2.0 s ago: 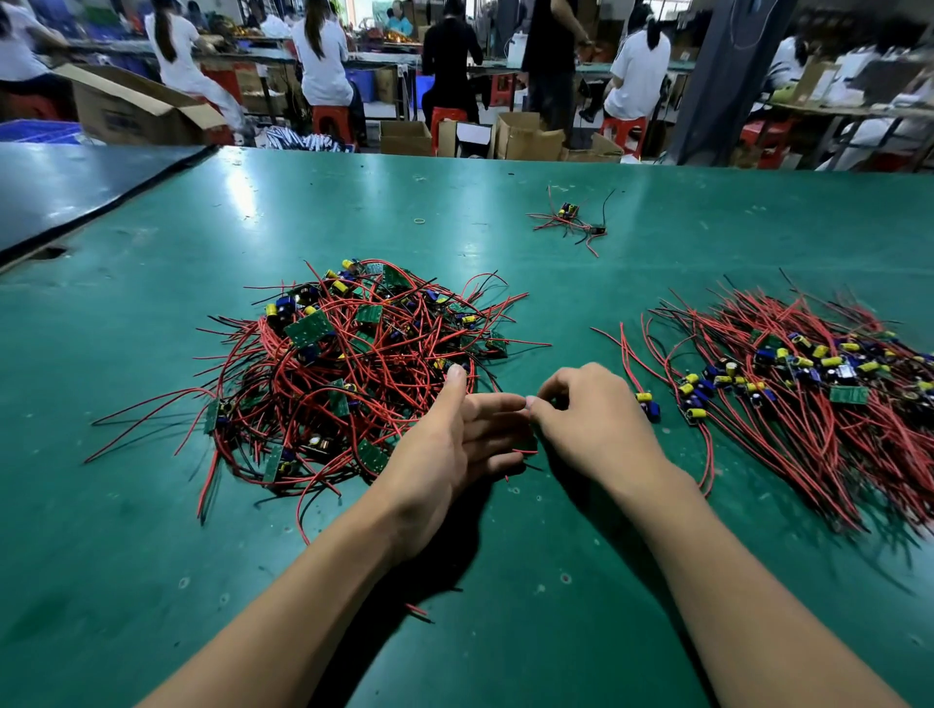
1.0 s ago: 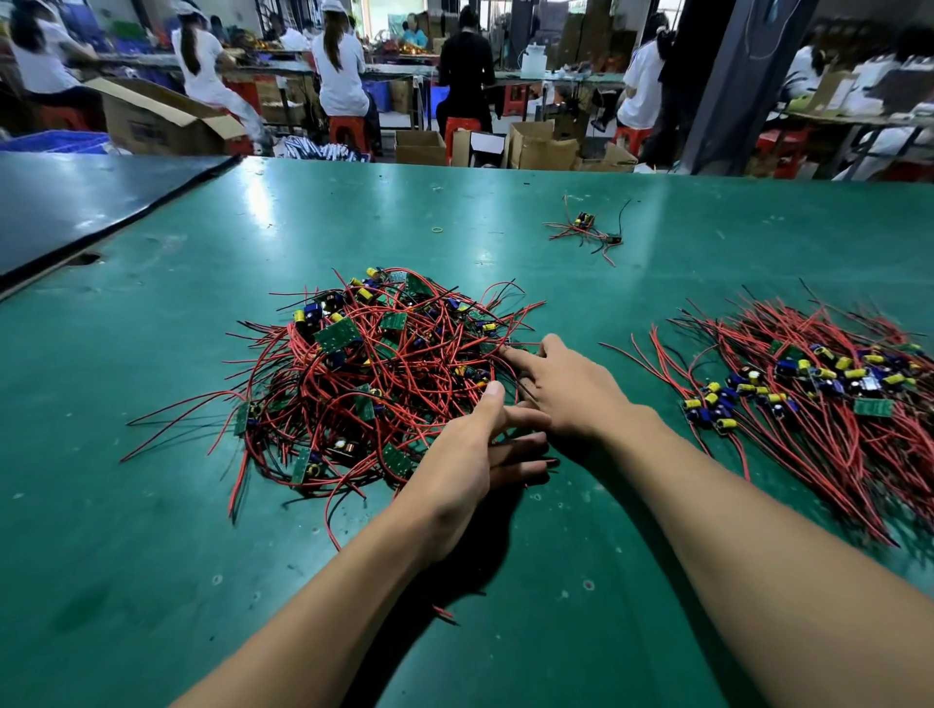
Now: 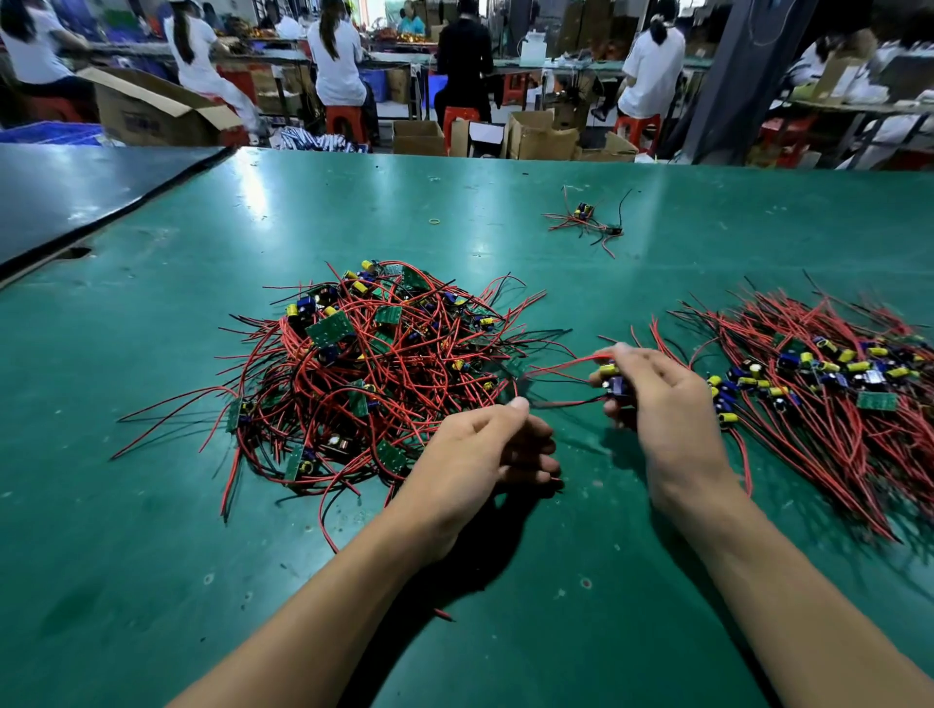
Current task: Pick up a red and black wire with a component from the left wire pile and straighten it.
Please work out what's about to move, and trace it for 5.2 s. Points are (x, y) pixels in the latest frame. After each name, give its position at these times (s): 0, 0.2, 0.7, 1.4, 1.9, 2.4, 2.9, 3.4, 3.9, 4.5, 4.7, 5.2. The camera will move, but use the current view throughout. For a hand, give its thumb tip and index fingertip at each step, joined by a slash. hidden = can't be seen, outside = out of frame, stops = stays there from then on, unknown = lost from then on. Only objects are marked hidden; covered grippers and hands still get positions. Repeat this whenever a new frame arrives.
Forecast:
small circuit board with red and black wires: (617, 385) (670, 354) (526, 461) (547, 431) (538, 458) (534, 470) (530, 464) (530, 467) (534, 476) stops
left hand: (524, 402)/(548, 440) (530, 413)/(550, 439) (526, 382)/(559, 395) (545, 434)/(550, 411) (543, 430)/(559, 445) (539, 427)/(556, 452) (536, 432)/(560, 450) (535, 428)/(557, 442) (543, 437)/(561, 462) (548, 433)/(558, 460) stops
right hand: (617, 347)/(599, 359) (658, 330)/(626, 324) (534, 446)/(510, 403) (562, 385)/(560, 374) (543, 400)/(542, 394) (532, 401)/(519, 408) (544, 376)/(511, 401) (537, 387)/(509, 408) (531, 394)/(508, 423) (596, 340)/(575, 379) (528, 403)/(516, 427) (569, 359)/(561, 383)

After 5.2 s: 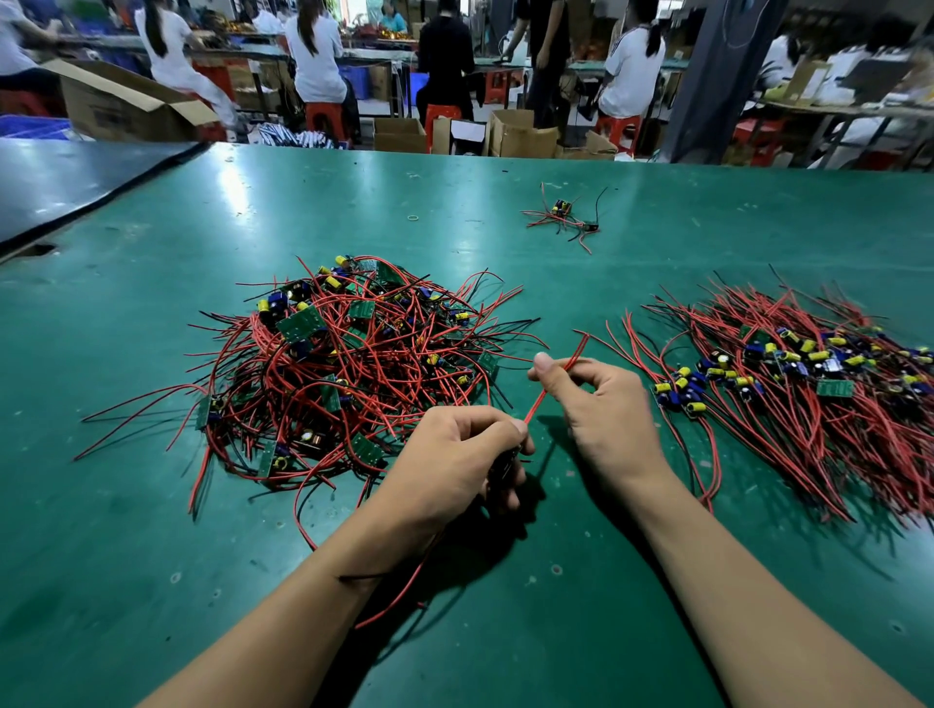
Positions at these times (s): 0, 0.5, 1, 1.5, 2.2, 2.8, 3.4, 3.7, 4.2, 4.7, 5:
small circuit board with red and black wires: (502, 467) (511, 474) (481, 414) (477, 390) (518, 419) (523, 453) (511, 462) (510, 475) stops
left hand: (521, 425)/(530, 455) (533, 431)/(544, 460) (479, 375)/(493, 387) (473, 358)/(486, 367) (516, 391)/(536, 412) (527, 435)/(543, 434) (522, 432)/(531, 444) (533, 443)/(535, 454) (527, 427)/(539, 442) (530, 435)/(536, 458) (533, 437)/(540, 461)
right hand: (540, 352)/(534, 376) (598, 331)/(610, 369) (534, 375)/(521, 386) (472, 409)/(493, 424) (526, 408)/(546, 420) (534, 363)/(517, 394) (499, 387)/(481, 421) (537, 356)/(520, 387) (523, 363)/(499, 403) (555, 352)/(536, 386) (595, 328)/(569, 380)

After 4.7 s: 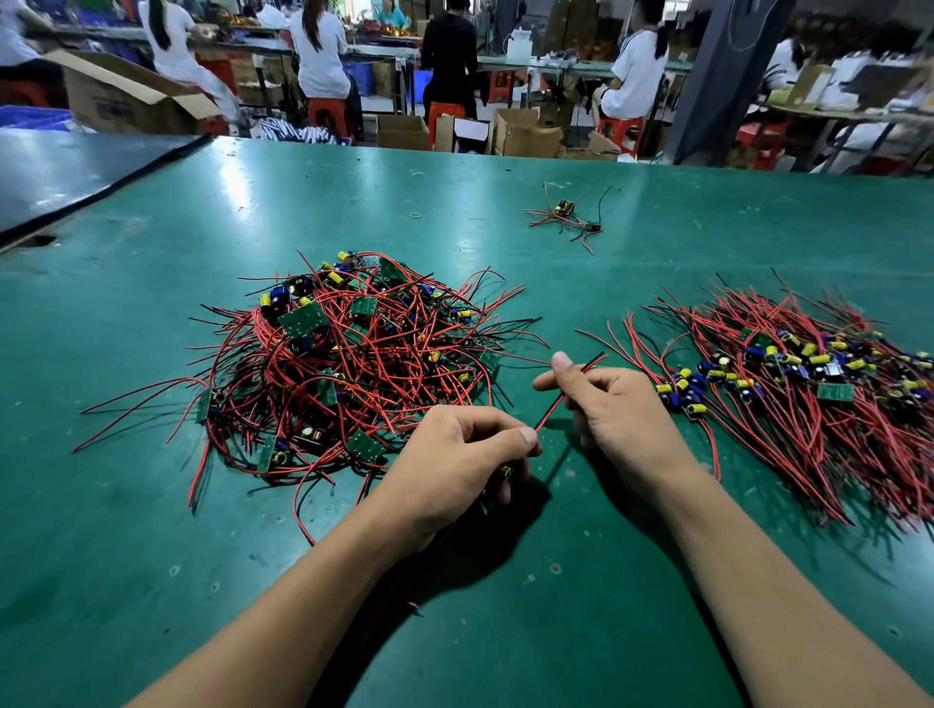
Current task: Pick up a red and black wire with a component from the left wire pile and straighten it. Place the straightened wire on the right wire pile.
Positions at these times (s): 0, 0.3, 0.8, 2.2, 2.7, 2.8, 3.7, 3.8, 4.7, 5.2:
small circuit board with red and black wires: (506, 470) (505, 472) (498, 465) (520, 421) (543, 391) (589, 380) (647, 394) (655, 396) stops
small circuit board with red and black wires: hidden hidden hidden hidden hidden hidden hidden hidden (517, 388) (597, 328)
left hand: (531, 434)/(537, 457) (535, 436)/(541, 460) (523, 426)/(531, 449) (440, 348)/(511, 383) (446, 350)/(506, 374) (446, 351)/(509, 377) (506, 410)/(520, 412) (514, 425)/(521, 416) (507, 413)/(514, 414) (506, 408)/(510, 414)
right hand: (557, 351)/(537, 385) (597, 328)/(571, 380) (585, 335)/(546, 369) (545, 360)/(534, 372) (525, 388)/(534, 379) (553, 370)/(565, 369) (574, 395)/(583, 382) (546, 404)/(551, 385) (498, 389)/(503, 368) (613, 308)/(592, 319)

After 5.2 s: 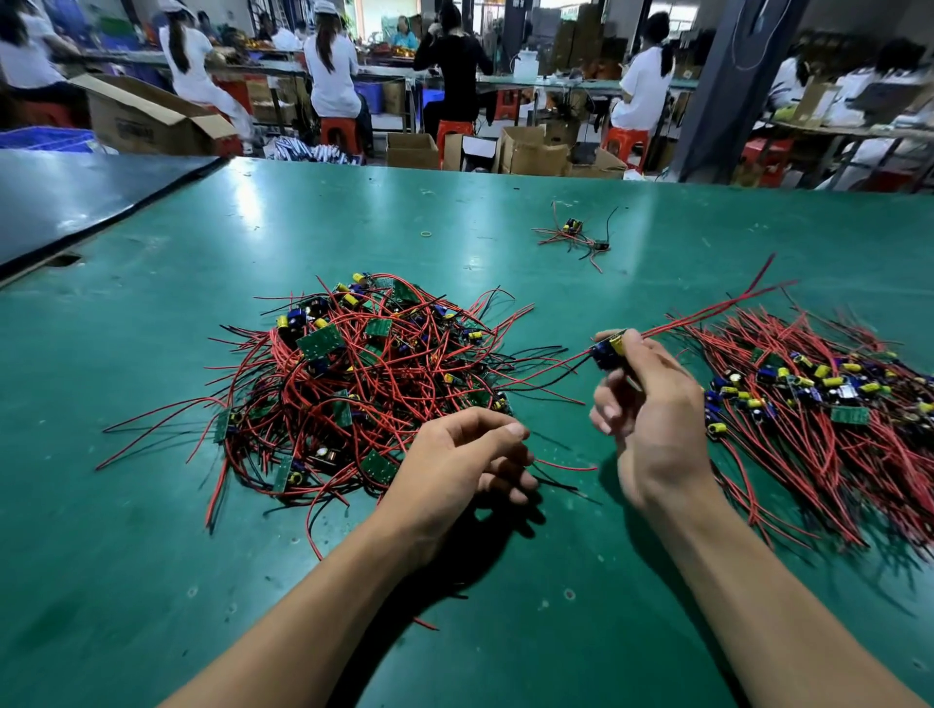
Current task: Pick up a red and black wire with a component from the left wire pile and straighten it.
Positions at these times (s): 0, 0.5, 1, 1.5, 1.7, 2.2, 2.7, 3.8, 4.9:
small circuit board with red and black wires: (610, 352) (525, 432) (526, 446) (533, 477) (526, 477) (525, 483) (517, 480) (520, 486) (518, 472)
left hand: (520, 431)/(524, 437) (501, 397)/(544, 427) (528, 426)/(546, 451) (538, 451)/(547, 463) (534, 441)/(552, 452) (540, 444)/(546, 464) (535, 439)/(550, 459) (542, 449)/(555, 472) (530, 423)/(545, 446)
right hand: (625, 332)/(605, 344) (518, 406)/(500, 410) (535, 386)/(514, 412) (542, 375)/(518, 423) (522, 391)/(492, 423) (554, 366)/(515, 404) (527, 395)/(497, 424) (538, 390)/(510, 415) (576, 362)/(552, 391)

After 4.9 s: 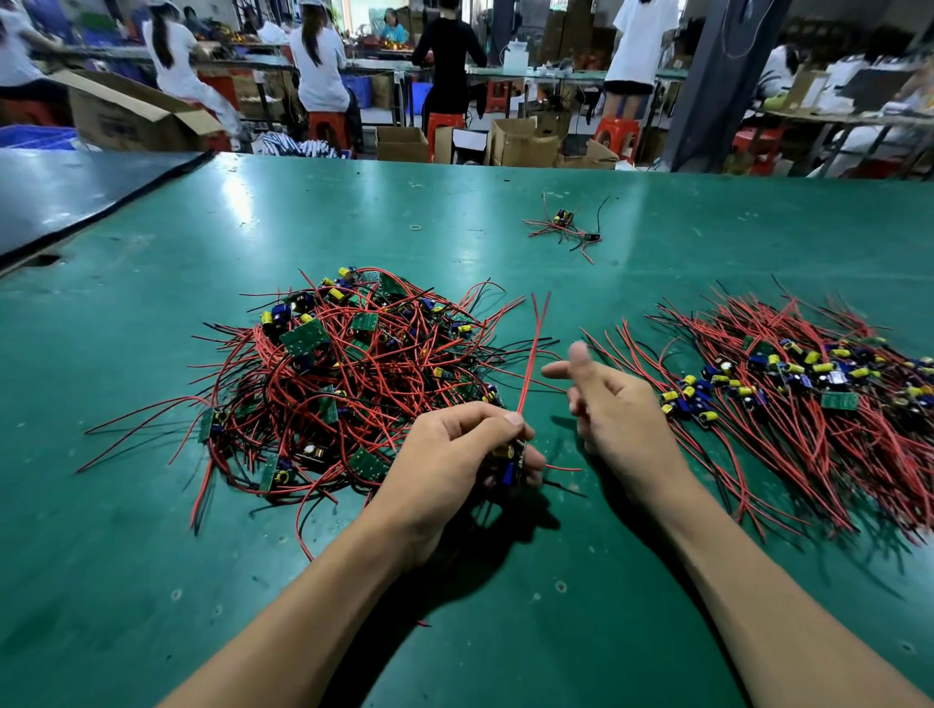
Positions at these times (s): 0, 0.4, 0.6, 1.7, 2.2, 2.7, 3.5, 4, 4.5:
small circuit board with red and black wires: (506, 464) (490, 403) (496, 396) (525, 458) (516, 477) (517, 494) (516, 493) (512, 464) (526, 436)
left hand: (518, 415)/(533, 438) (474, 372)/(482, 384) (474, 377)/(476, 388) (523, 435)/(538, 440) (533, 441)/(549, 455) (542, 456)/(548, 474) (543, 448)/(543, 476) (502, 391)/(537, 431) (451, 368)/(522, 402)
right hand: (563, 352)/(541, 382) (490, 441)/(517, 417) (493, 417)/(519, 425) (521, 390)/(498, 404) (514, 387)/(491, 424) (582, 349)/(579, 405) (584, 344)/(558, 374) (586, 341)/(540, 378) (490, 444)/(537, 429)

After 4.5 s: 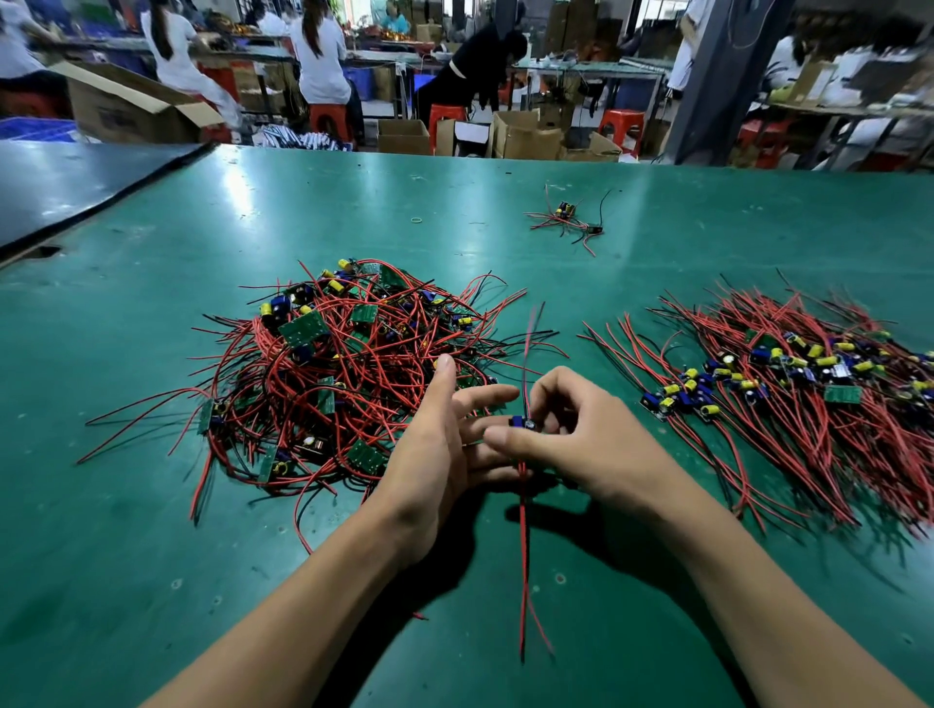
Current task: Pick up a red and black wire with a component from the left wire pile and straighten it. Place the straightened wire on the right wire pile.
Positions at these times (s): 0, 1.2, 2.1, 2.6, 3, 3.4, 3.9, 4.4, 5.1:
small circuit board with red and black wires: (525, 426) (613, 404) (635, 399) stops
small circuit board with red and black wires: (489, 390) (489, 390) (481, 397) (525, 413) (564, 426) (584, 400) (631, 386) (534, 448) (532, 439)
left hand: (452, 359)/(523, 395) (514, 409)/(532, 431) (540, 424)/(535, 460) (543, 426)/(534, 461) (536, 425)/(532, 454) (532, 430)/(537, 439) (529, 422)/(542, 437) (538, 433)/(546, 419) (550, 441)/(550, 443)
right hand: (490, 435)/(538, 422) (578, 399)/(585, 397) (506, 446)/(486, 404) (505, 458)/(481, 393) (519, 437)/(519, 392) (535, 404)/(547, 386) (620, 322)/(604, 338) (515, 379)/(502, 388) (532, 372)/(526, 409)

